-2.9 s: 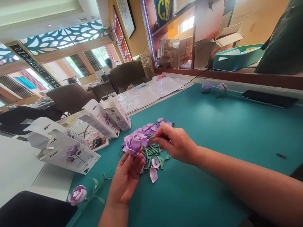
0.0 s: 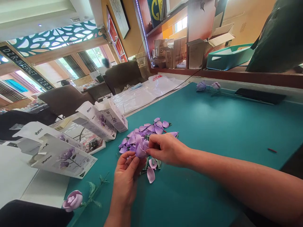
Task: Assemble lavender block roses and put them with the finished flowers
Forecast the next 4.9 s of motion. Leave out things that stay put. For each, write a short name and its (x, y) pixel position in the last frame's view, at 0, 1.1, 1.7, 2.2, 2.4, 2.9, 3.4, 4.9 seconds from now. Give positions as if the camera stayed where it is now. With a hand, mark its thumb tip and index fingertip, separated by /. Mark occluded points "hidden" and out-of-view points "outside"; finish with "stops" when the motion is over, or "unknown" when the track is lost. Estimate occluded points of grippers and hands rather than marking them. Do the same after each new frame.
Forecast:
lavender block rose head: (141, 148) (122, 146) (123, 147) (131, 146) (132, 146) (131, 146) (133, 146) (123, 145)
lavender petal piece: hidden hidden (157, 133) (140, 156) (139, 156) (139, 155) (139, 155) hidden
left hand: (140, 157)/(133, 154) (121, 156)/(122, 149) (122, 158)/(121, 152) (128, 155)/(124, 152) (130, 156)/(125, 153) (132, 156)/(127, 153) (133, 156)/(127, 155) (127, 153)/(124, 149)
right hand: (151, 152)/(154, 152) (174, 135)/(168, 137) (158, 134)/(159, 135) (144, 157)/(146, 159) (144, 157)/(146, 158) (143, 155)/(146, 158) (143, 155)/(147, 157) (167, 114)/(163, 115)

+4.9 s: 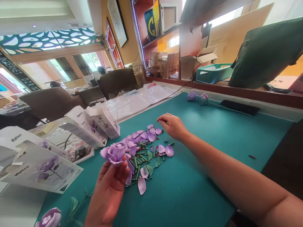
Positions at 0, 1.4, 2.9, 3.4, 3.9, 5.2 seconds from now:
lavender block rose head: (115, 153) (115, 158) (128, 156) (129, 157) (130, 157) (114, 156)
lavender petal piece: hidden (150, 137) (136, 157) (136, 158) (136, 158) hidden
left hand: (117, 162)/(115, 158) (115, 166)/(114, 155) (125, 164)/(122, 162) (128, 166)/(121, 164) (128, 165)/(122, 164) (110, 165)/(110, 163)
right hand: (160, 121)/(157, 122) (152, 130)/(153, 134) (139, 158)/(144, 161) stops

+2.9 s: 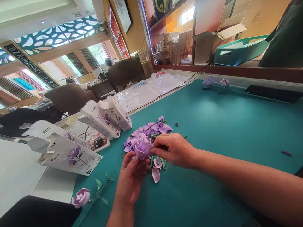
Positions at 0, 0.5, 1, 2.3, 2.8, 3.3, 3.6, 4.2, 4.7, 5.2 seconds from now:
lavender block rose head: (142, 148) (143, 149) (144, 149) (128, 148) (124, 149) (131, 151) (139, 155) (146, 149) (147, 149) (134, 148)
left hand: (139, 155)/(136, 154) (142, 158)/(135, 155) (143, 157)/(136, 155) (125, 156)/(125, 154) (124, 156)/(127, 155) (129, 159)/(135, 161) (135, 159)/(142, 159) (142, 156)/(140, 153) (144, 159)/(140, 154) (134, 157)/(132, 148)

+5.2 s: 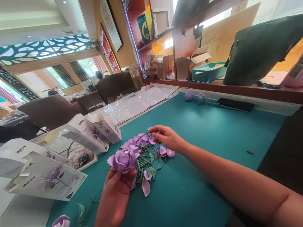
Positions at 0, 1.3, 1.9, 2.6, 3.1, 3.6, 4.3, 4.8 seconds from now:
lavender block rose head: (123, 160) (121, 160) (123, 160) (125, 159) (127, 159) (128, 159) stops
lavender petal piece: hidden hidden (142, 144) (135, 163) stops
left hand: (123, 169)/(121, 161) (119, 169)/(118, 163) (122, 168)/(118, 166) (122, 167)/(118, 167) (123, 167)/(118, 167) (126, 168)/(120, 168) (126, 169)/(121, 168) (129, 169)/(123, 168)
right hand: (151, 135)/(147, 135) (154, 139)/(152, 140) (147, 147)/(146, 147) (138, 164)/(141, 164) (138, 166)/(142, 165) (138, 164)/(143, 165) stops

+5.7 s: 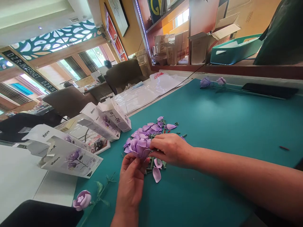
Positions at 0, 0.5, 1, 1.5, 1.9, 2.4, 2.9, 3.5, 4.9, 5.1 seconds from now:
lavender block rose head: (141, 148) (134, 149) (151, 161) (152, 158) (154, 154) (154, 151) (153, 157) (154, 158) (152, 169) (152, 170)
left hand: (139, 156)/(135, 156) (133, 157)/(132, 148) (141, 159)/(138, 157) (38, 219)/(9, 224) (60, 206)/outside (58, 207)/outside outside outside outside outside
right hand: (150, 153)/(154, 152) (147, 143)/(148, 137) (147, 141)/(143, 151) (148, 142)/(145, 156) (150, 140)/(145, 150) (151, 138)/(146, 147) (149, 142)/(145, 151) (149, 144)/(143, 151) (146, 153)/(141, 160) (145, 153)/(140, 161)

